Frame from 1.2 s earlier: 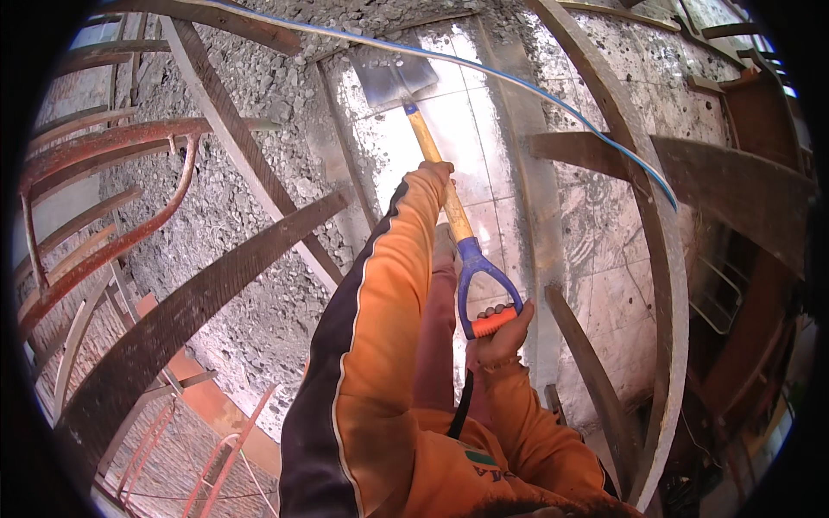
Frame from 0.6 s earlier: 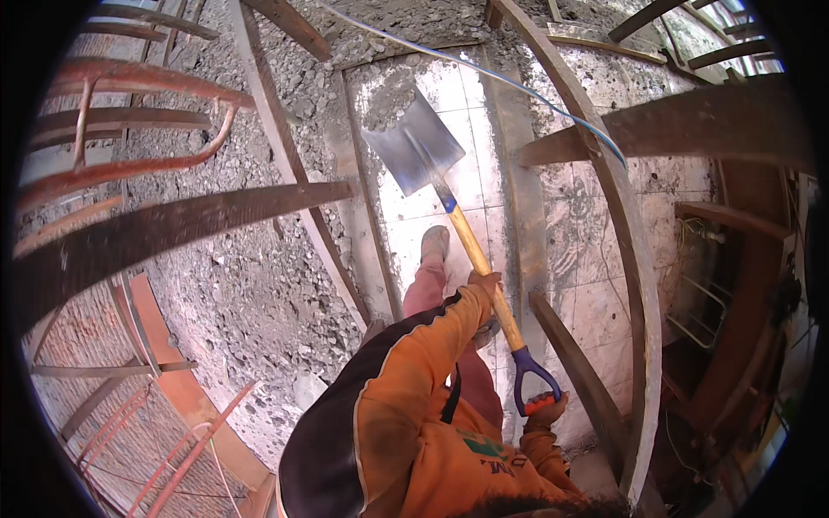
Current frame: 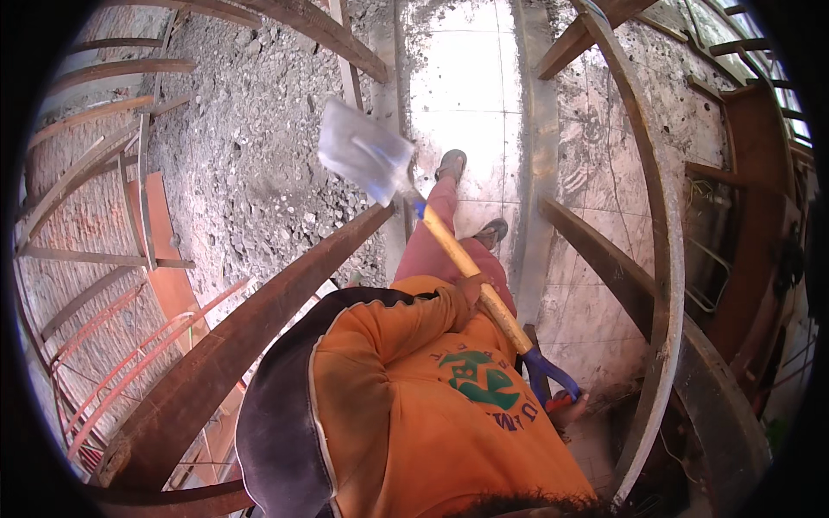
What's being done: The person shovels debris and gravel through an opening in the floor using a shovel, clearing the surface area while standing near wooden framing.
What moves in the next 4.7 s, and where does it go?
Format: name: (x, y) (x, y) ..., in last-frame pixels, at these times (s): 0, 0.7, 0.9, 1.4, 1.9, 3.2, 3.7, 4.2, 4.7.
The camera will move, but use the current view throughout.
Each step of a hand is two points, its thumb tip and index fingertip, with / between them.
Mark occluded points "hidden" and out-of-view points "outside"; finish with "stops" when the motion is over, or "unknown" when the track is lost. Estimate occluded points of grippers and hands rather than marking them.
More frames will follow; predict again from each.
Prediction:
shovel with yellow shaft and blue grip: (444, 238) (459, 185) (455, 152) (457, 109) (456, 52) (499, 190) (486, 215) (496, 31) (486, 21)
left hand: (489, 279)/(489, 280) (481, 217)/(484, 222) (477, 181)/(467, 179) (477, 159)/(473, 156) (480, 97)/(474, 95) (542, 250)/(544, 256) (523, 246)/(523, 248) (492, 80)/(516, 84) (495, 40)/(493, 53)
right hand: (588, 394)/(571, 391) (551, 324)/(528, 329) (535, 282)/(510, 287) (510, 217)/(488, 218) (521, 135)/(499, 136) (619, 361)/(600, 365) (612, 409)/(604, 386) (470, 123)/(507, 101) outside/(490, 13)

